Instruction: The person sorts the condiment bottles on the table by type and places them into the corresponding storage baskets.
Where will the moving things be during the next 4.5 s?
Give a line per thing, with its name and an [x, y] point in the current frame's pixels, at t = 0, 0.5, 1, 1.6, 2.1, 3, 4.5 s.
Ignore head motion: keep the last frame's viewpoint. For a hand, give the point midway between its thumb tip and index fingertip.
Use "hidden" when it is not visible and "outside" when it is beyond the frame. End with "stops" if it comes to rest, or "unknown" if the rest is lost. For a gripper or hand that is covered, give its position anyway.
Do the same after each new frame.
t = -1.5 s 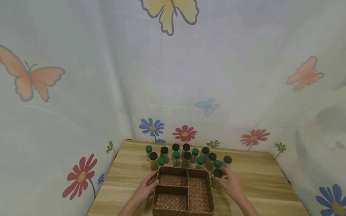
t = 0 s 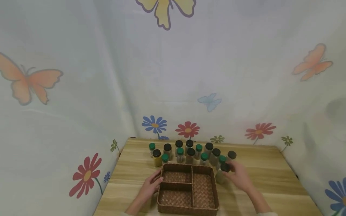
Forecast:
black-lidded jar of greenish spice: [223, 172] [216, 164] [201, 172] [197, 172] stops
right hand: [219, 166] [212, 159] [198, 166] [193, 166] [194, 166] [217, 157] [218, 160]

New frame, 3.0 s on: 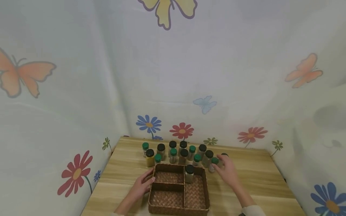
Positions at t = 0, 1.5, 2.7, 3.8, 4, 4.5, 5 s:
small green-capped spice bottle: [214, 164] [213, 167] [183, 163] [161, 171] stops
right hand: [210, 159] [210, 162] [180, 158] [157, 164] [157, 165] [157, 165] [175, 160]

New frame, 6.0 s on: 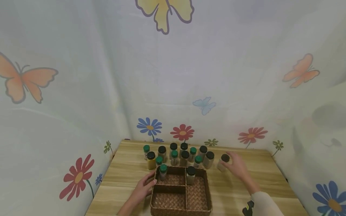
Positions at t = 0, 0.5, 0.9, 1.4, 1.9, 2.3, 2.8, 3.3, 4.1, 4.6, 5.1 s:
black-lidded jar of pale seasoning: [223, 163] [223, 162] [223, 163] [223, 163] [219, 162] [208, 168] [203, 174] [201, 175] stops
right hand: [219, 155] [219, 157] [219, 158] [219, 158] [215, 158] [204, 164] [199, 170] [197, 170] stops

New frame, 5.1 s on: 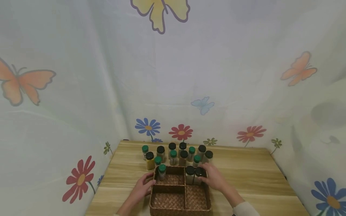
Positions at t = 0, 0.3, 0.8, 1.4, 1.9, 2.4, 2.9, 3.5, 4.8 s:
black-lidded jar of grayish spice: [208, 157] [208, 157] [208, 157] [208, 157] [207, 158] [207, 159] [207, 159] [212, 158] [197, 181]
right hand: [194, 170] [194, 171] [201, 161] [207, 153] [204, 153] [204, 154] [204, 155] [209, 152] [194, 175]

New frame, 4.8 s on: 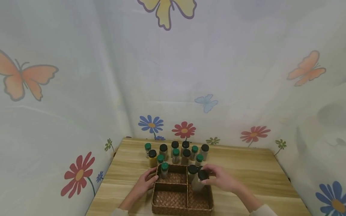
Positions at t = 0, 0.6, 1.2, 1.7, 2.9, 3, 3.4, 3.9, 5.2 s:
black-lidded jar of grayish spice: [200, 181] [194, 188] stops
right hand: [196, 174] [189, 182] [188, 179] [189, 180] [199, 158] [200, 155] [203, 146] [201, 146] [203, 150]

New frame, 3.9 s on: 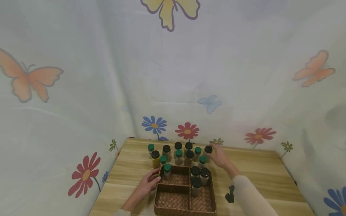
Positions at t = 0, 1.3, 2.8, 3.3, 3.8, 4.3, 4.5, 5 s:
black-lidded glass spice jar: [207, 153] [210, 157] [209, 184] [206, 186] stops
right hand: [204, 147] [207, 151] [205, 178] [202, 180] stops

